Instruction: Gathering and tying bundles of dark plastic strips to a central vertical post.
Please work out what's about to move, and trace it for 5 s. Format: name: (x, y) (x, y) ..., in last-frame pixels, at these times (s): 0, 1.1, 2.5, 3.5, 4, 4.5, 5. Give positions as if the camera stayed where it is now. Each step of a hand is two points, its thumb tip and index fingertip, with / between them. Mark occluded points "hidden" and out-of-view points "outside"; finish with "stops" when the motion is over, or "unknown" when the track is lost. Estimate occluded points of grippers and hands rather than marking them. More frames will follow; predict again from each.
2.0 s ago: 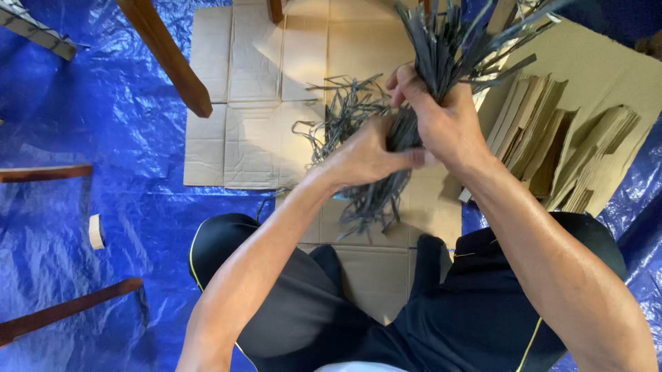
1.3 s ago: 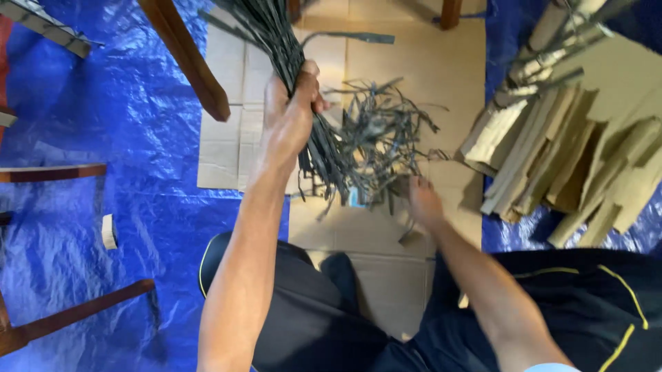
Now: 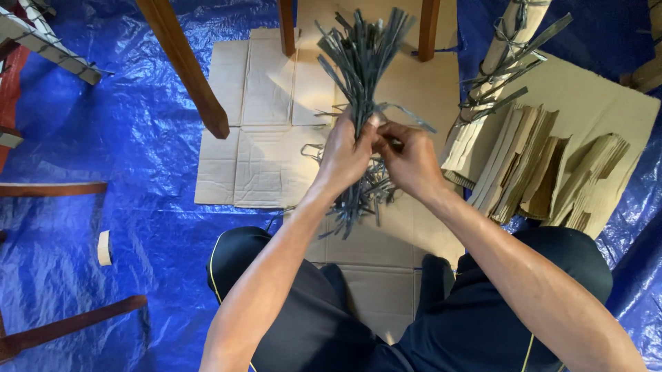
large bundle of dark plastic strips: (361, 116) (384, 124) (389, 113) (362, 123) (369, 114) (364, 117) (361, 117)
single dark plastic tying strip: (391, 129) hidden hidden hidden (411, 126) (393, 104) (381, 110)
left hand: (376, 117)/(370, 118) (382, 147)/(389, 86) (391, 128)/(382, 94) (346, 129)/(358, 93) (360, 127)/(361, 89) (370, 116)/(362, 95) (366, 112)/(363, 94)
right hand: (375, 141)/(370, 138) (369, 137)/(373, 147) (391, 105)/(387, 125) (373, 154)/(358, 142) (386, 116)/(381, 109) (390, 106)/(415, 101) (383, 117)/(392, 99)

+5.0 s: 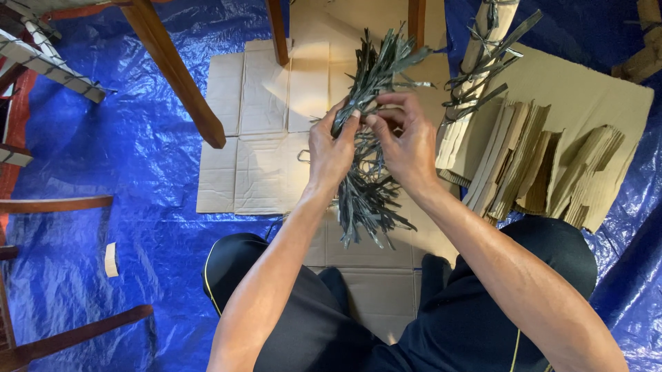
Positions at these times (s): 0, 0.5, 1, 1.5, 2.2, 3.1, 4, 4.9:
large bundle of dark plastic strips: (352, 119) (352, 118) (353, 119) (361, 119) (358, 117) (362, 138) (356, 130) (369, 138)
single dark plastic tying strip: (370, 112) (367, 112) (364, 112) (368, 110) (356, 113) (367, 125) (356, 129) (379, 128)
left hand: (356, 114)/(353, 97) (357, 111)/(362, 106) (355, 113)/(355, 96) (359, 125)/(353, 114) (340, 109)/(334, 110) (346, 129)/(339, 133) (311, 109)/(305, 118) (367, 139)/(368, 134)
right hand: (372, 119)/(380, 101) (374, 112)/(390, 98) (368, 119)/(366, 118) (380, 108)/(376, 113) (369, 119)/(368, 113) (397, 114)/(401, 114) (402, 132)/(402, 129) (410, 105)/(381, 125)

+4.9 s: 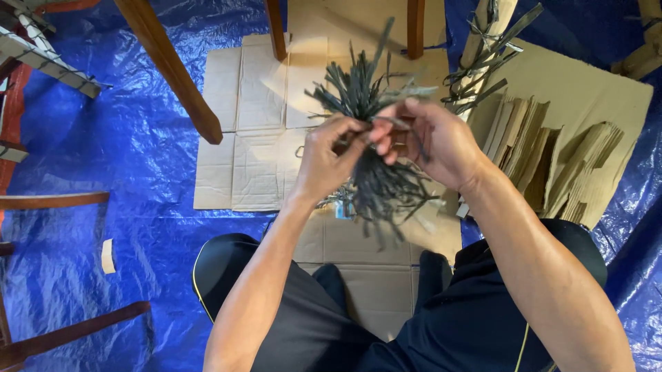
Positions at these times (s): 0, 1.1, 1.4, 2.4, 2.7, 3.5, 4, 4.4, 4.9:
large bundle of dark plastic strips: (368, 134) (371, 129) (371, 132) (367, 139) (368, 139) (371, 130) (346, 124) (423, 139) (566, 141)
single dark plastic tying strip: (378, 124) (374, 128) (361, 132) (366, 134) (365, 140) (370, 131) (352, 126) hidden hidden
left hand: (366, 136)/(366, 131) (367, 127)/(358, 128) (362, 129)/(354, 127) (355, 133)/(358, 129) (366, 151)/(364, 136) (366, 130)/(369, 138) (332, 119)/(333, 122) (401, 140)/(400, 136) (378, 130)/(375, 126)
right hand: (410, 100)/(380, 121) (377, 136)/(381, 130) (366, 139)/(372, 131) (376, 129)/(375, 142) (374, 144)/(371, 141) (369, 142)/(378, 133) (383, 143)/(398, 136) (410, 159)/(411, 143) (559, 143)/(571, 138)

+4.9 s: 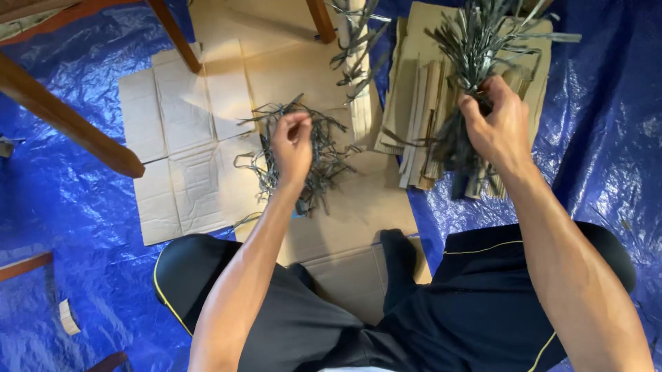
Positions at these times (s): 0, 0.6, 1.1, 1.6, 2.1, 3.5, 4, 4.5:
large bundle of dark plastic strips: (471, 95) (460, 112) (420, 105) (268, 101) (290, 84) (272, 119) stops
tangled pile of loose dark plastic strips: (305, 155) (305, 155) (305, 155) (298, 179) (299, 198) (311, 212) stops
small bunch of dark plastic strips: hidden hidden hidden hidden hidden (272, 149) (260, 125) (229, 100)
left hand: (307, 120)/(304, 117) (301, 174)/(294, 168) (302, 176)/(287, 161) (300, 155)/(284, 126) (337, 204)/(322, 175) (243, 161)/(248, 160) (252, 122)/(278, 121) (224, 99)/(249, 105)
right hand: (466, 99)/(477, 91) (453, 119)/(465, 110) (418, 124)/(432, 113) (269, 113)/(274, 95) (290, 99)/(282, 88) (299, 133)/(305, 136) (268, 126)/(274, 139) (269, 146)/(272, 143)

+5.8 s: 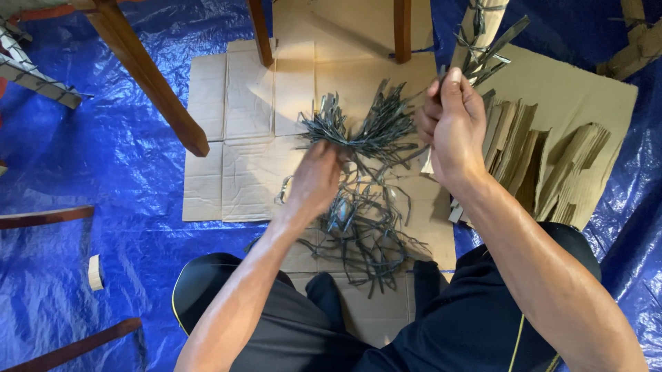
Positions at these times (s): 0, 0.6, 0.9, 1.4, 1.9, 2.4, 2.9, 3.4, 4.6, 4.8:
small bunch of dark plastic strips: (440, 103) (374, 135) (371, 141) (401, 130) (395, 142) (431, 125) (446, 136) (464, 132) (472, 134) (471, 133)
left hand: (335, 160)/(346, 154) (360, 150)/(352, 152) (370, 158)/(360, 155) (306, 160)/(295, 159) (299, 130)/(300, 124) (356, 171)/(364, 164) (369, 186)/(374, 184) (344, 188)/(342, 182) (371, 195)/(369, 180) (371, 196)/(369, 180)
right hand: (454, 73)/(433, 96) (371, 129)/(373, 138) (366, 136)/(372, 148) (382, 123)/(400, 143) (381, 126)/(386, 155) (457, 91)/(424, 101) (477, 83)/(454, 127) (473, 117)/(467, 132) (457, 123)/(460, 128) (458, 123)/(458, 126)

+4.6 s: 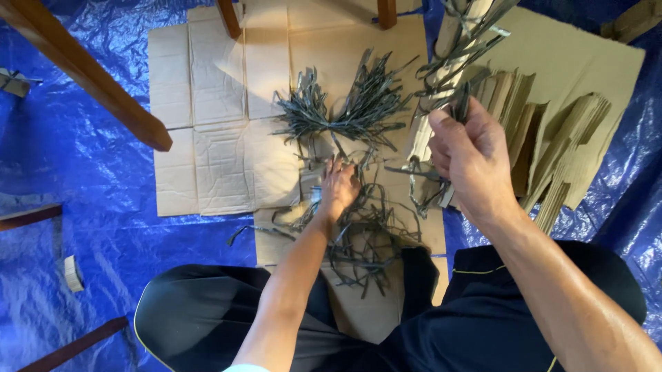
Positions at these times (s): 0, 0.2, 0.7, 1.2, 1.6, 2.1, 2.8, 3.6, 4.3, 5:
small bunch of dark plastic strips: (453, 129) (452, 127) (424, 150) (410, 142) (461, 126) (443, 125) (378, 141) (430, 133) (374, 131) (354, 132)
left hand: (357, 182)/(353, 165) (357, 181)/(354, 164) (315, 139)/(321, 135) (351, 182)/(350, 176) (362, 182)/(362, 175) (353, 187)/(350, 182) (323, 168)/(319, 160) (273, 141)/(259, 111) (308, 146)/(316, 137) (347, 160)/(349, 162)
right hand: (435, 116)/(438, 122) (437, 115)/(437, 119) (421, 120)/(428, 151) (443, 95)/(406, 103) (480, 71)/(454, 105) (436, 93)/(424, 124) (347, 140)/(346, 146) (443, 112)/(421, 140) (351, 127)/(349, 126) (339, 131)/(343, 134)

